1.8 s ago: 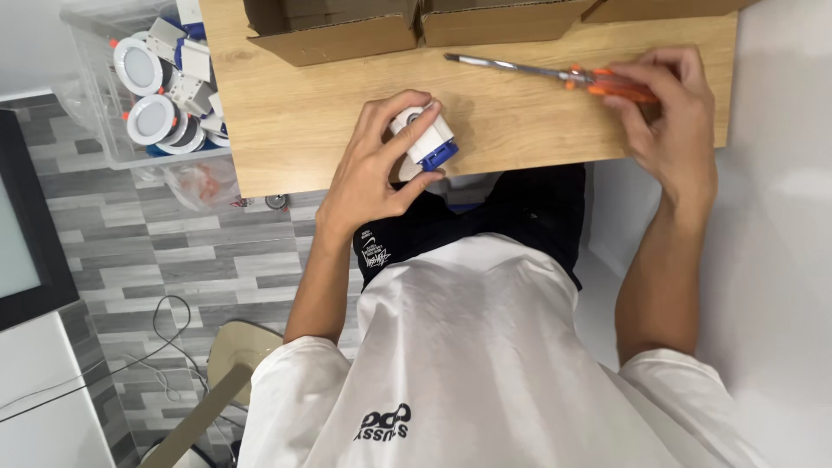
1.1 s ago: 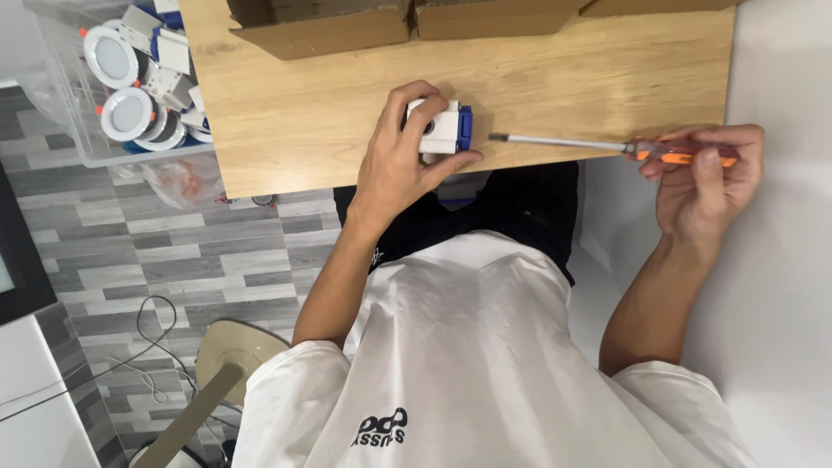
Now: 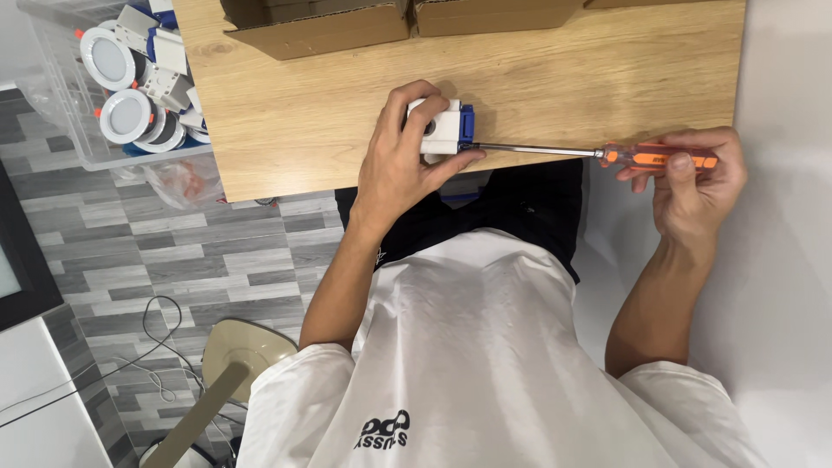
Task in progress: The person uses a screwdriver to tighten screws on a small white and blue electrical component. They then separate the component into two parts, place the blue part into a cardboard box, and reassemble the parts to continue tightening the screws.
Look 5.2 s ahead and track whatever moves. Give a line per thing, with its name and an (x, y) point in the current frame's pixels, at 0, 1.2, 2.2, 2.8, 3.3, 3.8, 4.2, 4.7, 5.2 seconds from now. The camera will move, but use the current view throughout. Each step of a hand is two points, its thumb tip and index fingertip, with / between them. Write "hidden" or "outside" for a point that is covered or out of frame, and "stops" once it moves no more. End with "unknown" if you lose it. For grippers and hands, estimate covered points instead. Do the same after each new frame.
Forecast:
left hand: (483, 150)/(445, 104) (474, 150)/(448, 99) (482, 152)/(446, 103) (456, 152)/(446, 101) (454, 156)/(445, 104) (457, 155)/(446, 103) (458, 154)/(444, 104) (459, 153)/(445, 103) (458, 145)/(446, 95)
right hand: (677, 152)/(675, 145) (637, 167)/(643, 145) (651, 144)/(638, 148) (645, 164)/(647, 150) (645, 149)/(643, 149) (652, 154)/(640, 153) (629, 180)/(655, 146) (636, 180)/(658, 167) (644, 180)/(660, 168)

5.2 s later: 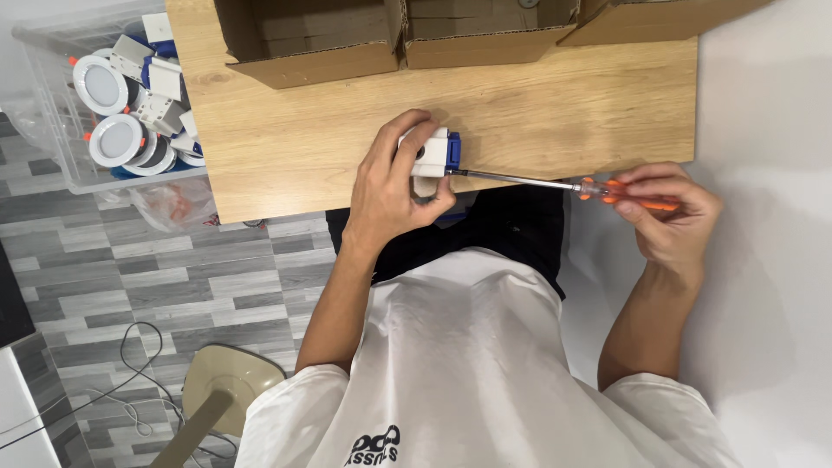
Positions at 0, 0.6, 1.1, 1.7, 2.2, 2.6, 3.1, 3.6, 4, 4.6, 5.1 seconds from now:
orange-handled screwdriver: (582, 189) (584, 186) (581, 190) (581, 189) (598, 190) (574, 189) (600, 175) (614, 163) (615, 189) (605, 174) (591, 182)
small metal screw: hidden hidden hidden hidden (460, 172) (436, 173) hidden hidden hidden hidden hidden
left hand: (446, 171)/(435, 126) (448, 173)/(435, 125) (448, 173)/(436, 126) (449, 172)/(435, 125) (438, 183)/(419, 126) (435, 194)/(446, 142) (339, 73)/(361, 79) (324, 72)/(327, 53) (458, 187)/(438, 132) (472, 197)/(442, 159) (468, 191)/(456, 154)
right hand: (618, 202)/(631, 191) (620, 201)/(630, 188) (619, 196)/(625, 184) (623, 192)/(620, 182) (631, 211)/(650, 216) (610, 207)/(625, 211) (630, 197)/(645, 202) (664, 180)/(668, 162) (696, 178)/(671, 177) (688, 172)/(669, 169) (669, 181)/(655, 178)

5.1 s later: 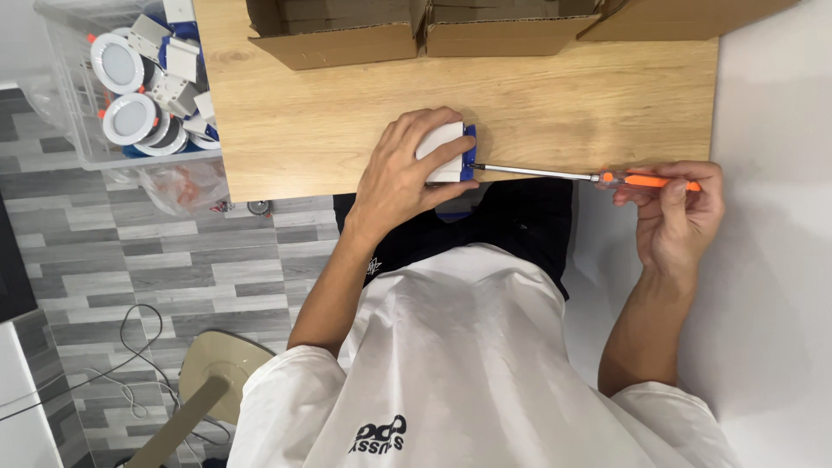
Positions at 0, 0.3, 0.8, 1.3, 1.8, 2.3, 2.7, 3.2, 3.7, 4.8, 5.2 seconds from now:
left hand: (478, 180)/(469, 141) (478, 180)/(470, 142) (479, 180)/(470, 142) (484, 182)/(472, 140) (490, 179)/(477, 138) (489, 178)/(478, 137) (488, 178)/(477, 138) (486, 179)/(475, 139) (487, 178)/(476, 138) (479, 174)/(473, 140) (460, 164)/(472, 140)
right hand: (680, 179)/(665, 176) (677, 178)/(662, 174) (677, 169)/(661, 170) (632, 186)/(646, 170) (650, 155)/(629, 161) (625, 195)/(647, 172) (636, 164)/(629, 163) (648, 152)/(625, 172) (629, 179)/(643, 163) (634, 178)/(635, 169) (633, 192)/(640, 155)

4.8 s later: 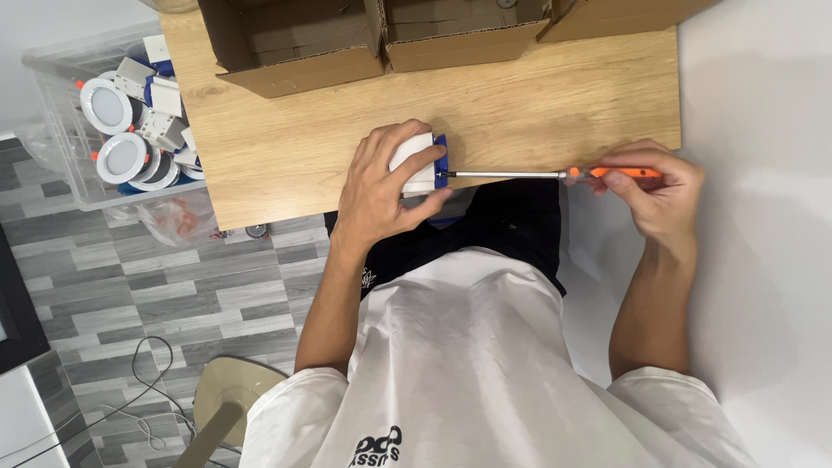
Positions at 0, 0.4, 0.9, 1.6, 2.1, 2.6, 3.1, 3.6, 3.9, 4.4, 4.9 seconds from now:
orange-handled screwdriver: (567, 175) (566, 174) (570, 172) (570, 170) (569, 174) (568, 171) (584, 173) (609, 169) (603, 163) (615, 158) (595, 167)
small metal screw: hidden hidden hidden (443, 174) (442, 174) (444, 173) (450, 173) (377, 81) (313, 1) hidden hidden
left hand: (451, 184)/(441, 152) (431, 176)/(440, 152) (432, 175)/(440, 151) (437, 172)/(440, 150) (434, 173)/(440, 151) (436, 173)/(439, 153) (448, 173)/(445, 157) (392, 133)/(398, 129) outside/(292, 16) (453, 202)/(424, 143) (451, 178)/(427, 144)
right hand: (604, 172)/(605, 163) (604, 186)/(608, 150) (600, 184)/(616, 170) (600, 177)/(618, 163) (611, 162)/(611, 162) (624, 173)/(612, 152) (632, 178)/(634, 167) (667, 176)/(660, 168) (660, 177)/(649, 164) (668, 182)/(671, 161) (661, 177)/(655, 165)

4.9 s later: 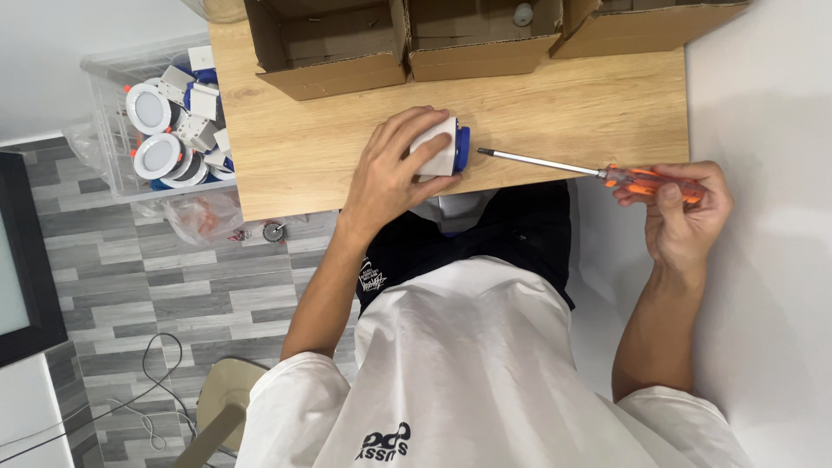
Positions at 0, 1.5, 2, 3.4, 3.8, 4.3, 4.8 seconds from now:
orange-handled screwdriver: (605, 173) (580, 197) (575, 196) (581, 185) (582, 185) (580, 180) (586, 184)
white and blue electrical component: (441, 147) (441, 157) (444, 163) (446, 166) stops
left hand: (465, 175)/(444, 141) (466, 178)/(459, 161) (468, 181)/(466, 164) (463, 183)/(473, 163) stops
right hand: (668, 183)/(663, 173) (632, 190)/(614, 202) (626, 174)/(605, 217) (609, 202)/(623, 194) (620, 178)/(619, 173) (633, 166)/(616, 167) (599, 208)/(620, 162)

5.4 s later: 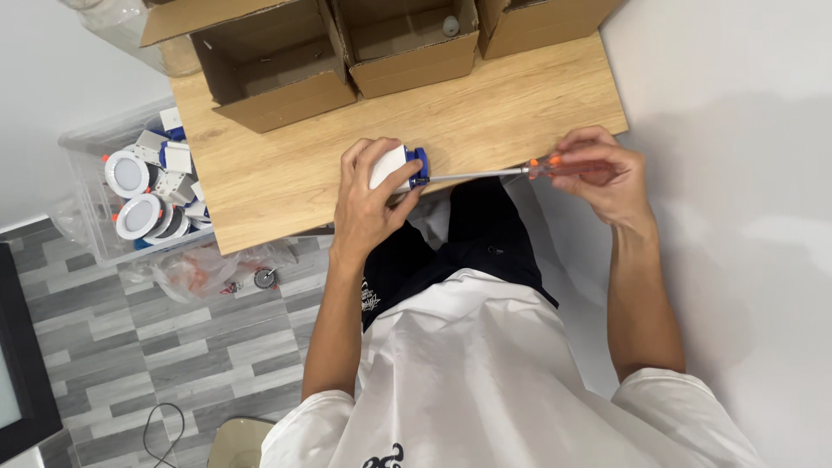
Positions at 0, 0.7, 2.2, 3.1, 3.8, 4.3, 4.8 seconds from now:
orange-handled screwdriver: (532, 169) (530, 167) (531, 170) (544, 173) (563, 169) (564, 162) (554, 169)
small metal screw: hidden hidden (417, 185) (415, 183) (264, 52) hidden hidden
left hand: (420, 182)/(421, 162) (420, 183)/(420, 162) (409, 183)/(413, 166) (416, 179)/(413, 167) (269, 51)/(258, 63) (419, 197)/(390, 136) (429, 180)/(402, 149)
right hand: (551, 181)/(562, 156) (548, 189)/(559, 148) (565, 156)/(567, 151) (577, 174)/(584, 160) (604, 176)/(606, 164) (598, 182)/(610, 161) (603, 170)/(598, 160)

